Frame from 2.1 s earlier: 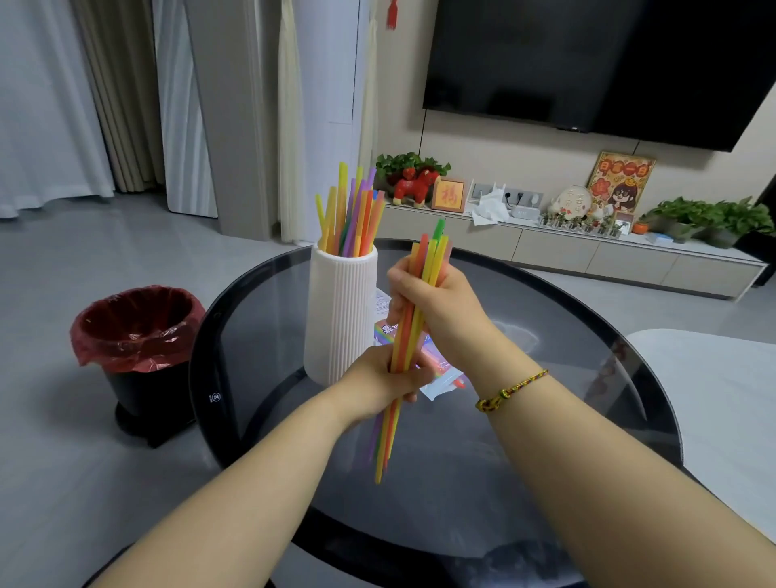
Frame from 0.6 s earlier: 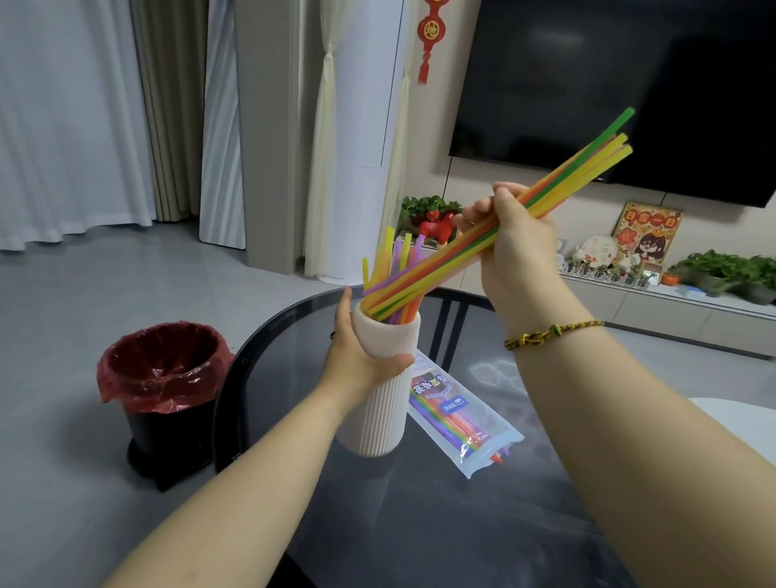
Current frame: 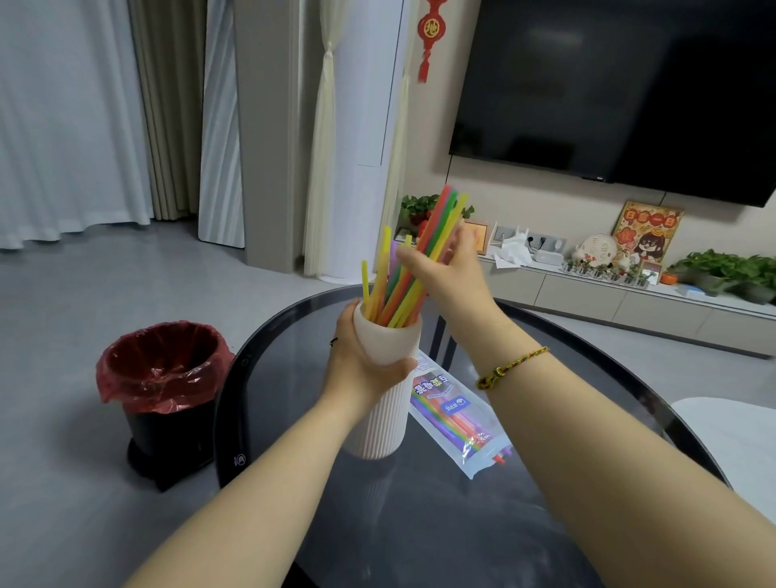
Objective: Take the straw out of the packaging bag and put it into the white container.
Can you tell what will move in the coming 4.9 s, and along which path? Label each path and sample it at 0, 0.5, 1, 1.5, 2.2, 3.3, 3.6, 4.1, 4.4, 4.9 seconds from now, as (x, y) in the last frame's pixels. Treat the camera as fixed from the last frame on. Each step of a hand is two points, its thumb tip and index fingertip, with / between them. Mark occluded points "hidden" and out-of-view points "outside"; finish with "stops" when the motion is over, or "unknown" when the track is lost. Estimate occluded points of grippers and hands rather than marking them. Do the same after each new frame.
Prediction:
bunch of mostly yellow, orange and green straws: (421, 261) (390, 293) (381, 275) stops
bunch of mostly red, purple and blue straws: (446, 416) (446, 416) (446, 416) (446, 416) (456, 410) (497, 396) (481, 432) (482, 421) (479, 420) (494, 441)
clear plastic straw packaging bag: (447, 407) (447, 407) (447, 407) (447, 407) (451, 393) (488, 382) (477, 379) (479, 384) (478, 381) (486, 409)
left hand: (415, 351)/(372, 297) (413, 352)/(367, 293) (407, 346)/(358, 290) (433, 442)/(428, 433) (446, 428)/(439, 428) (479, 435)/(477, 422) (492, 401)/(489, 398) (477, 392)/(470, 392) (479, 397)/(480, 399) (475, 483)/(480, 415)
right hand: (395, 246)/(426, 217) (385, 255)/(377, 225) (437, 267)/(434, 240) (516, 430)/(508, 405) (503, 458)/(494, 447) (542, 444)/(530, 439) (542, 441)/(509, 436) (486, 476)/(475, 472) (471, 498)/(481, 512) (488, 492)/(495, 517)

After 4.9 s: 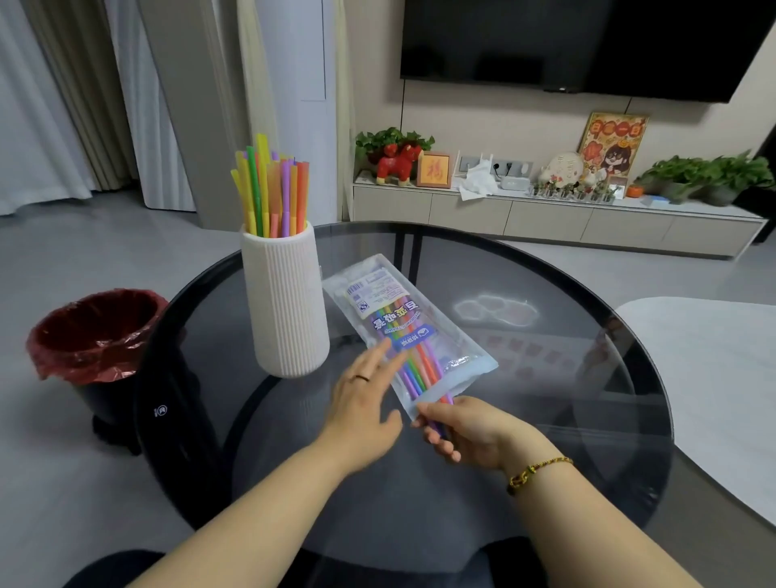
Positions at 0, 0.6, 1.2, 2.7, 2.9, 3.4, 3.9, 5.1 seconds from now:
bunch of mostly red, purple and blue straws: (412, 358) (446, 403) (530, 368) (344, 343) (342, 334) (366, 241) (378, 72) (267, 216)
clear plastic straw packaging bag: (404, 327) (365, 332) stops
left hand: (399, 400)/(400, 335) (376, 384)/(386, 340) (488, 409)/(473, 316) (368, 383)/(364, 387) (354, 388)/(345, 402) (324, 353)/(317, 317) (313, 281)/(246, 211) (306, 284)/(260, 226)
right hand: (412, 407)/(416, 427) (476, 448)/(503, 466) (581, 382)/(601, 386) (299, 315)/(295, 320) (295, 322)/(292, 320) (324, 221)/(317, 230) (336, 38)/(326, 31) (229, 116)/(220, 140)

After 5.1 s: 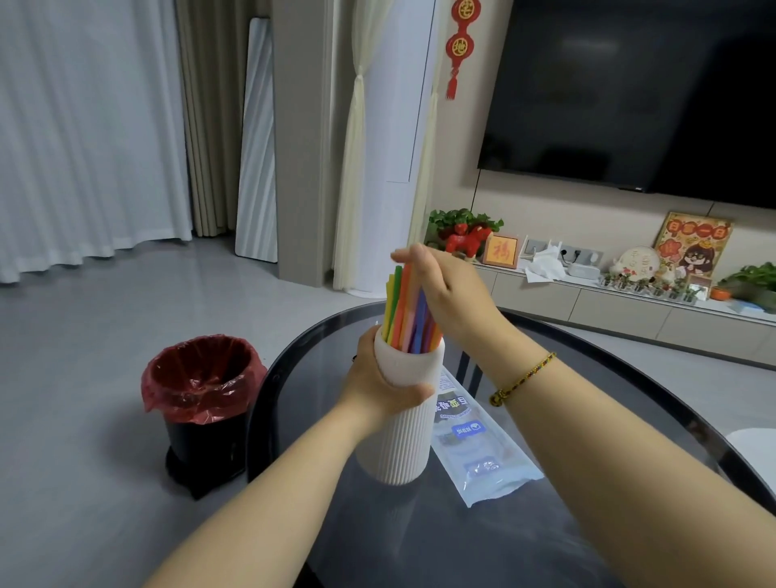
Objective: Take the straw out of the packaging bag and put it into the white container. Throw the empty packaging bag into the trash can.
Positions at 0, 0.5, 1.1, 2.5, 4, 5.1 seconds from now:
bunch of mostly red, purple and blue straws: (412, 318) (407, 336) (414, 318) (428, 305) stops
clear plastic straw packaging bag: (461, 424) (461, 424) (461, 424) (489, 410) (113, 377) (171, 374)
left hand: (433, 381)/(393, 319) (431, 385)/(394, 324) (430, 384)/(392, 322) (440, 386)/(399, 338) (67, 461)/(74, 451) (176, 377)/(192, 360)
right hand: (412, 243)/(389, 253) (373, 290)/(365, 282) (405, 243)/(397, 249) (522, 442)/(526, 441) (262, 428)/(280, 401) (261, 420)/(278, 393)

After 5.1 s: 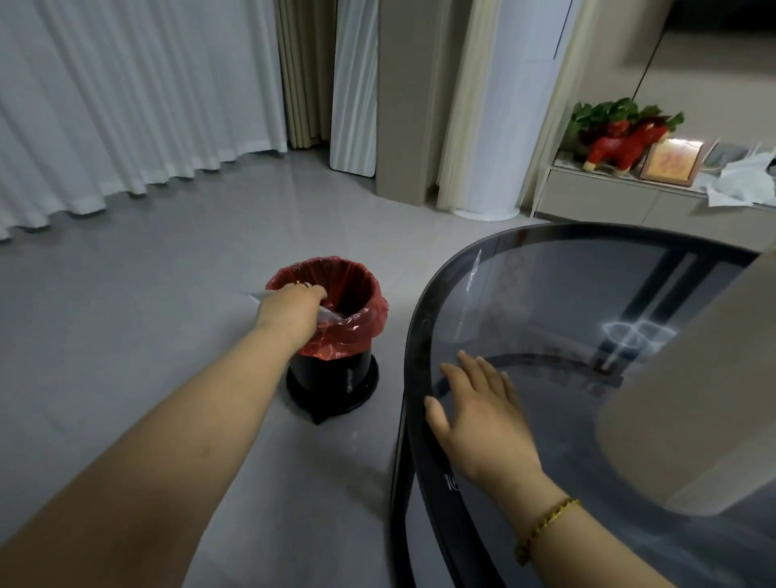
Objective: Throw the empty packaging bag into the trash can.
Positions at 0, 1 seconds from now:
clear plastic straw packaging bag: (303, 309) (350, 374)
left hand: (305, 311)/(320, 290) (646, 556)/(632, 510)
right hand: (425, 388)/(438, 348) outside

